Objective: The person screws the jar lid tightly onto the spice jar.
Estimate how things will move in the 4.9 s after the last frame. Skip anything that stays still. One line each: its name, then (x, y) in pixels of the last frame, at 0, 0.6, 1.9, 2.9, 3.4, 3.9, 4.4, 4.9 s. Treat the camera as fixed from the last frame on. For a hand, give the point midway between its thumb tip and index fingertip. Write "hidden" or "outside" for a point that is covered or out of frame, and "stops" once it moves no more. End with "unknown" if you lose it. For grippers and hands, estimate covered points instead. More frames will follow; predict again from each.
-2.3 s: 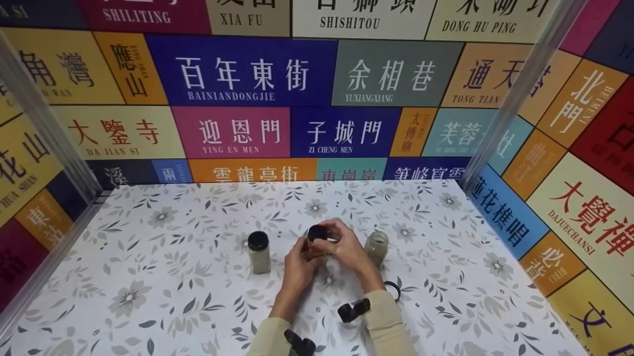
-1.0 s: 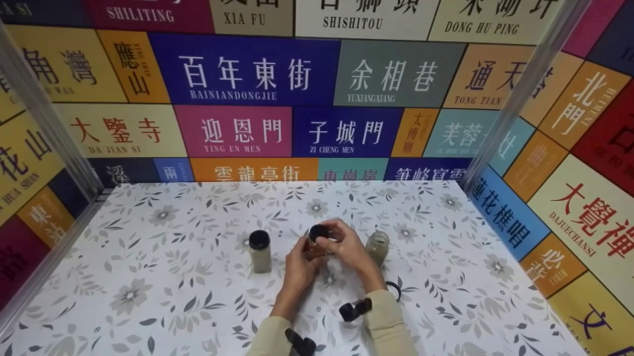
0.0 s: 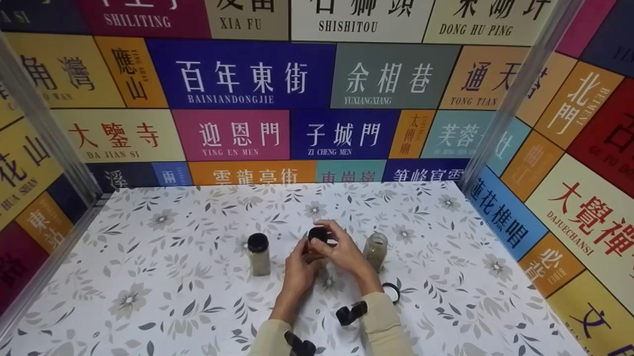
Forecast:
left hand: (328, 244) (325, 243) (327, 245) (323, 236) (336, 229) (366, 235) (378, 237) (382, 239)
right hand: (320, 227) (318, 228) (319, 228) (328, 221) (365, 213) (393, 223) (401, 239) (389, 274)

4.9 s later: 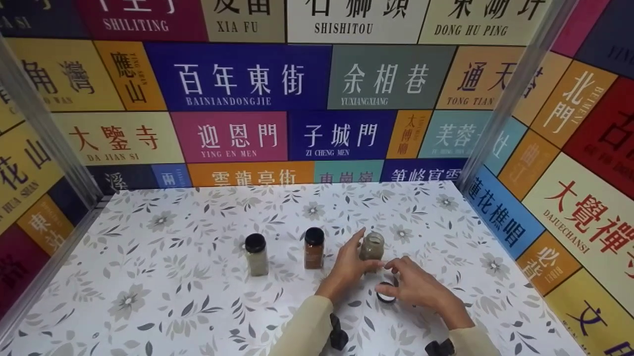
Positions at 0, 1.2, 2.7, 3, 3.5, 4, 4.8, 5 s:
black jar lid: (386, 292) (385, 284) (379, 235) stops
right hand: (386, 273) (383, 280) (381, 230) stops

